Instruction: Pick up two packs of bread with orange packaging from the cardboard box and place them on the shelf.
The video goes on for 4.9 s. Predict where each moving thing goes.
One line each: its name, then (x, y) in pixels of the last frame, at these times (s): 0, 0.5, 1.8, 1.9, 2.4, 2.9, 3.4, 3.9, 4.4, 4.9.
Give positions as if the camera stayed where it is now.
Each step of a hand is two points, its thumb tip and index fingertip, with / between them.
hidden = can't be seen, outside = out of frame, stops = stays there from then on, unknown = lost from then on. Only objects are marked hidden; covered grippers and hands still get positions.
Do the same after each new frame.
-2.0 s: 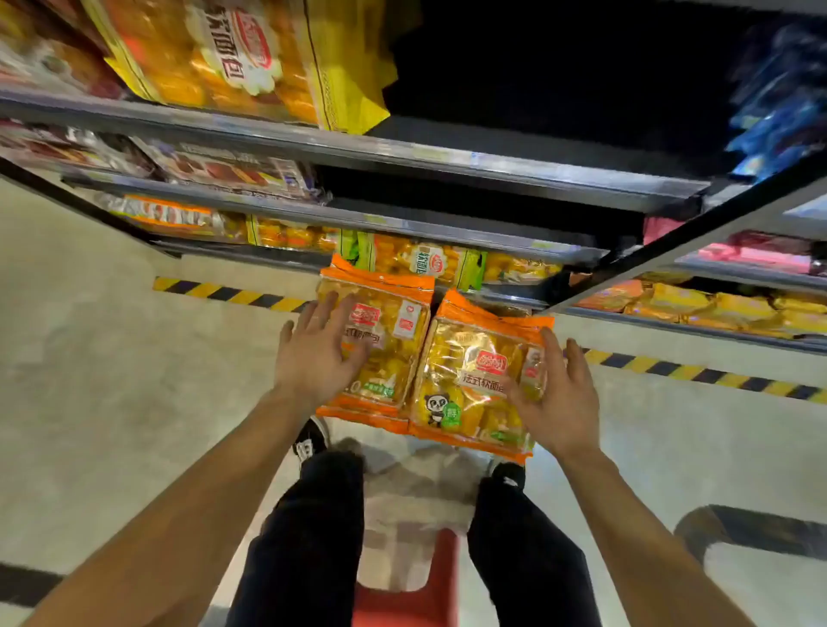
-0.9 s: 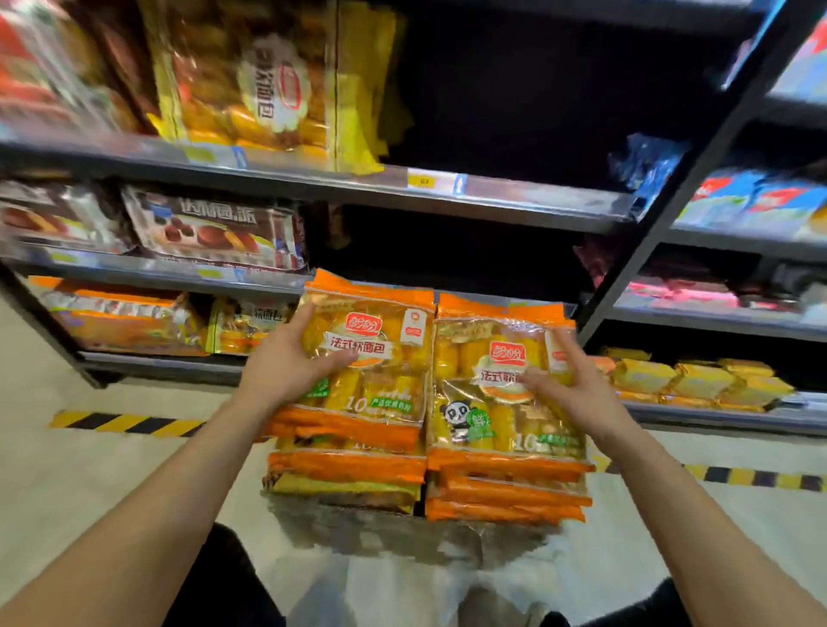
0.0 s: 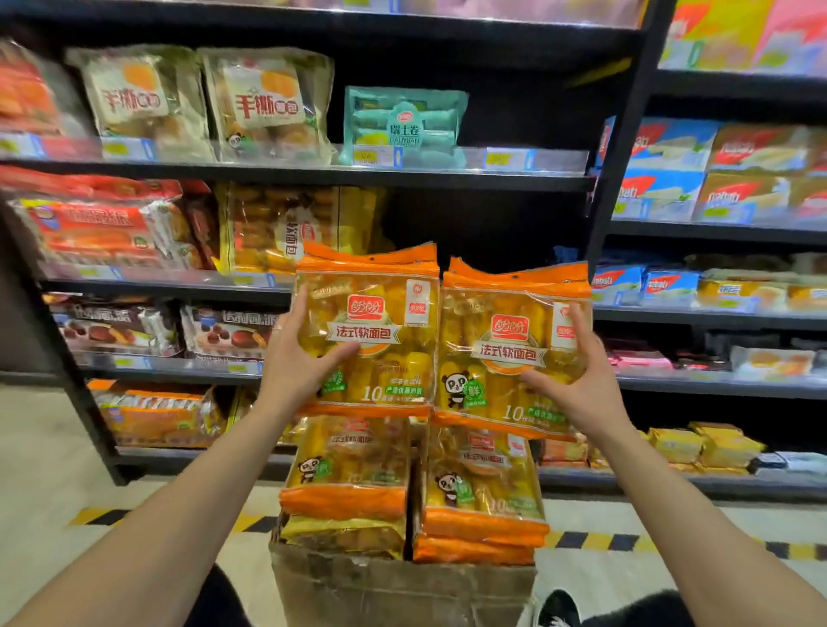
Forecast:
orange bread pack: (366, 330) (399, 257) (413, 235) (414, 233) (414, 227) stops
orange bread pack: (509, 349) (514, 269) (488, 236) (486, 234) (484, 230) stops
left hand: (360, 341)/(304, 281) (394, 268)/(352, 214) (402, 262)/(393, 218) (404, 260)/(404, 215) (430, 268)/(435, 243) (438, 271)/(433, 252) (441, 239)/(426, 226) (435, 255)/(423, 219) (402, 381)/(389, 339) (358, 449)/(357, 422)
right hand: (523, 372)/(573, 303) (523, 289)/(565, 232) (494, 265)/(507, 224) (491, 265)/(497, 217) (502, 265)/(493, 238) (484, 267)/(485, 252) (477, 250)/(490, 230) (473, 266)/(488, 229) (466, 387)/(482, 343) (466, 466)/(482, 425)

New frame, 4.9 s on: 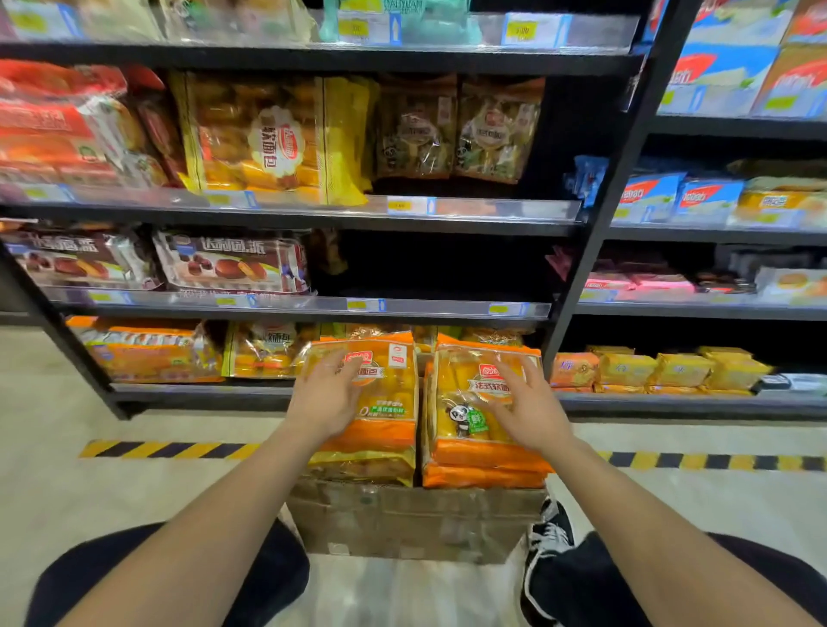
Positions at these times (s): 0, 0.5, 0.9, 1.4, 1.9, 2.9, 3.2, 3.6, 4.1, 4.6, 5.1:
orange bread pack: (362, 390) (364, 391) (366, 391) (374, 324) (402, 187) (420, 141) (415, 142) (420, 137) stops
orange bread pack: (485, 401) (485, 400) (485, 397) (506, 329) (538, 192) (506, 148) (507, 144) (504, 136) stops
left hand: (362, 383)/(359, 354) (370, 397)/(330, 356) (370, 398)/(327, 360) (376, 341)/(326, 288) (404, 200)/(354, 146) (419, 168)/(396, 131) (403, 173)/(406, 135) (442, 186)/(437, 159) (447, 175)/(432, 159) (437, 148)/(419, 115) (406, 286)/(388, 243)
right hand: (479, 397)/(496, 355) (485, 417)/(531, 375) (498, 414)/(532, 371) (524, 353)/(558, 300) (552, 219)/(598, 169) (515, 178)/(527, 157) (511, 183)/(516, 144) (476, 186)/(485, 163) (479, 168)/(490, 149) (491, 155)/(508, 122) (479, 292)/(498, 250)

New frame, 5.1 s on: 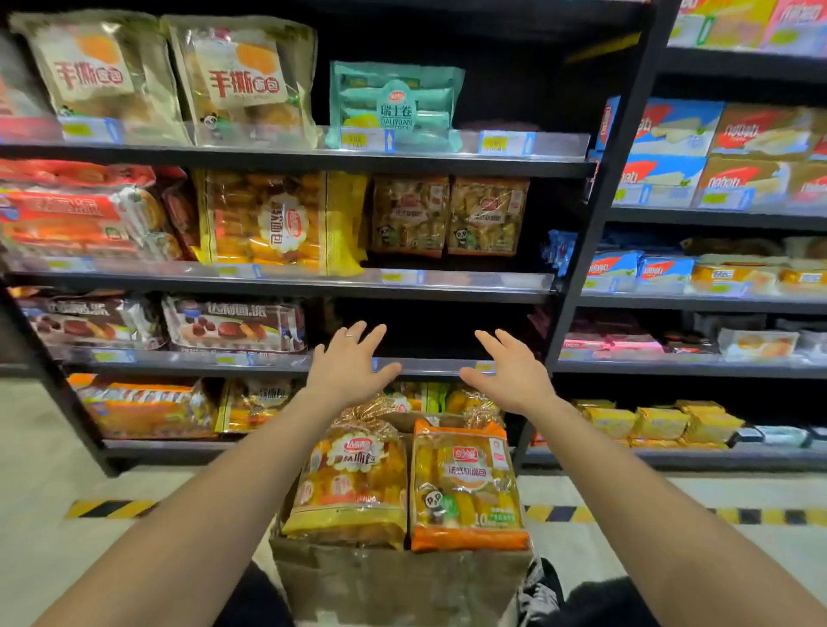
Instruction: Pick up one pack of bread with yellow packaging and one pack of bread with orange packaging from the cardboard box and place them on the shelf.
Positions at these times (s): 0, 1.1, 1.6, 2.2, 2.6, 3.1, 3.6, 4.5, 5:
yellow tied bread bag: (351, 476) (359, 475) (361, 464) (375, 350) (393, 267) (407, 240) (413, 223) stops
orange bread pack: (467, 483) (461, 482) (465, 479) (490, 363) (508, 274) (501, 241) (495, 227) stops
left hand: (397, 362)/(382, 321) (365, 487)/(329, 450) (367, 486)/(327, 442) (382, 380)/(337, 332) (400, 283)/(356, 238) (412, 238)/(377, 210) (415, 236)/(390, 215) (421, 250)/(434, 223) (434, 249)/(425, 225)
right hand: (462, 367)/(479, 327) (463, 496)/(494, 456) (477, 493)/(498, 446) (507, 388)/(534, 342) (523, 294)/(553, 251) (513, 250)/(535, 221) (500, 245)/(519, 217) (479, 257)/(485, 225) (470, 255)/(488, 230)

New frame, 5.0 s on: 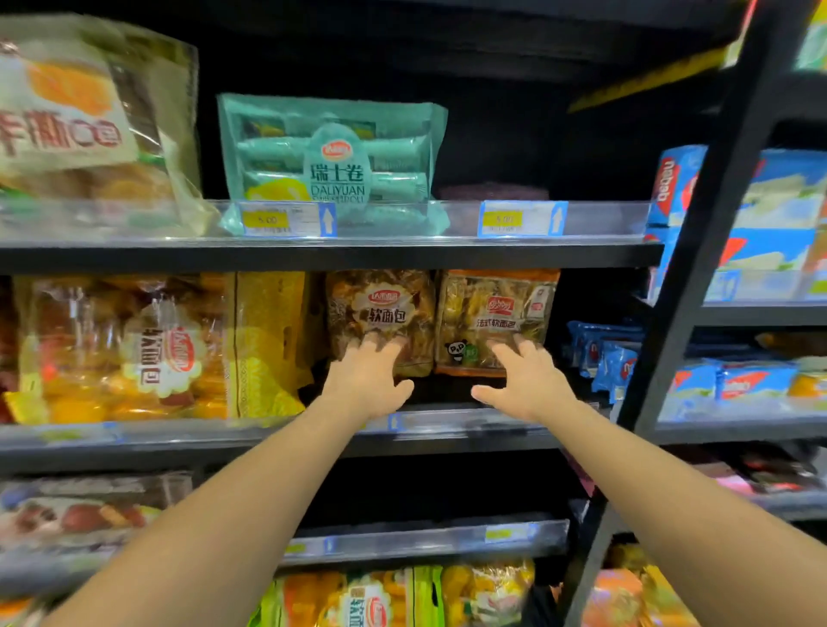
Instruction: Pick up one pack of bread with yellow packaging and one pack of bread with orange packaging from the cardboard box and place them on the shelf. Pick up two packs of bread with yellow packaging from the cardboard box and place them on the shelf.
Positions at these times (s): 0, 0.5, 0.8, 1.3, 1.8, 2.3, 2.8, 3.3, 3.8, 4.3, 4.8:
yellow tied bread bag: outside outside outside outside outside outside (315, 621) (363, 406) (379, 342) (382, 335) (380, 324)
yellow tied bread bag: outside outside outside outside outside outside (493, 608) (530, 414) (511, 342) (502, 333) (498, 324)
left hand: (411, 379)/(397, 337) (416, 488)/(385, 396) outside/(333, 567) outside outside outside outside (341, 489)/(278, 386) (370, 349)/(311, 312) (382, 370)/(351, 319) (399, 363)/(405, 309)
right hand: (470, 385)/(491, 339) (482, 485)/(510, 388) outside/(507, 562) outside outside outside outside (577, 506)/(634, 421) (528, 361)/(563, 316) (497, 370)/(536, 329) (464, 366)/(475, 300)

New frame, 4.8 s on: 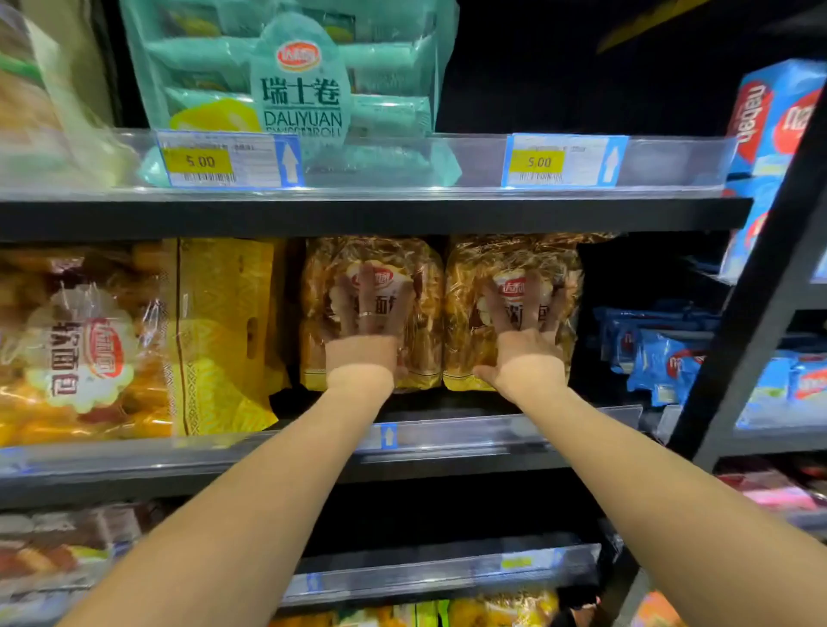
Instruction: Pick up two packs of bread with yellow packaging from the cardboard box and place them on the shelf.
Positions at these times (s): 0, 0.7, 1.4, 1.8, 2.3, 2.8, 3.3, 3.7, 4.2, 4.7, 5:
yellow tied bread bag: (372, 313) (371, 336) (371, 336) (371, 336) (371, 336) (371, 336) (371, 336) (371, 336) hidden hidden hidden
yellow tied bread bag: outside outside outside outside outside outside outside outside (353, 414) (372, 322) (367, 338)
yellow tied bread bag: outside outside outside outside outside outside outside outside (555, 420) (529, 325) (521, 340)
left hand: (395, 360)/(402, 294) (434, 395)/(404, 291) outside outside outside outside outside outside (353, 480)/(263, 343) (370, 311)/(296, 284) (382, 349)/(309, 327)
right hand: (475, 363)/(489, 282) (491, 391)/(525, 301) outside outside outside outside outside outside (611, 481)/(674, 364) (549, 317)/(591, 268) (523, 352)/(575, 327)

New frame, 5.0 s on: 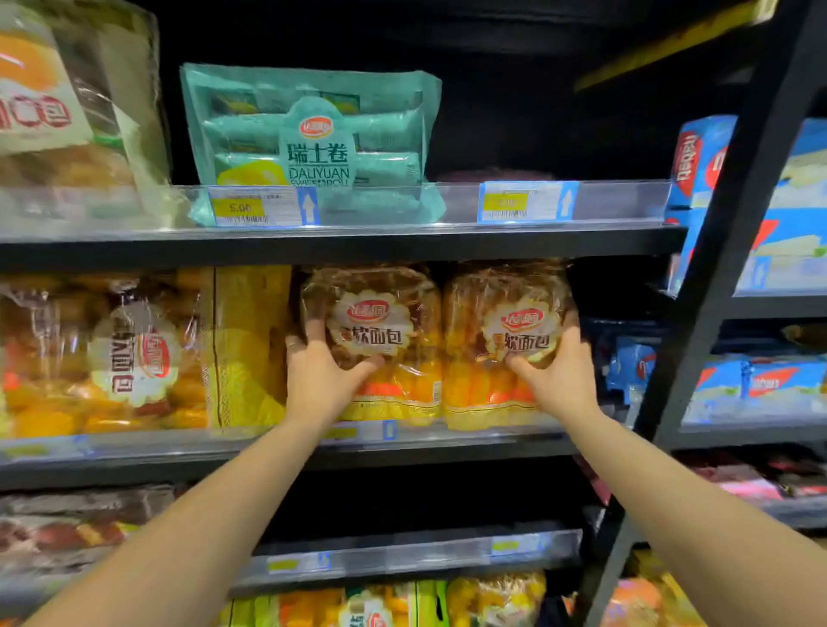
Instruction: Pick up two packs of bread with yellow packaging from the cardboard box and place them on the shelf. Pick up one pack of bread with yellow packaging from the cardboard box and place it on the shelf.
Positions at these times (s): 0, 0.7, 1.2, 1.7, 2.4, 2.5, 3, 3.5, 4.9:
yellow tied bread bag: (371, 344) (372, 333) (375, 360) stops
wide flat yellow bread pack: outside outside outside outside outside outside outside outside (389, 514)
left hand: (383, 353)/(322, 334) (412, 378)/(406, 302) (416, 405)/(393, 328) outside/(304, 613) outside outside outside outside (346, 505)/(324, 508)
right hand: (504, 356)/(551, 334) (467, 375)/(487, 326) (471, 416)/(501, 335) outside/(485, 596) outside outside outside outside (442, 503)/(465, 471)

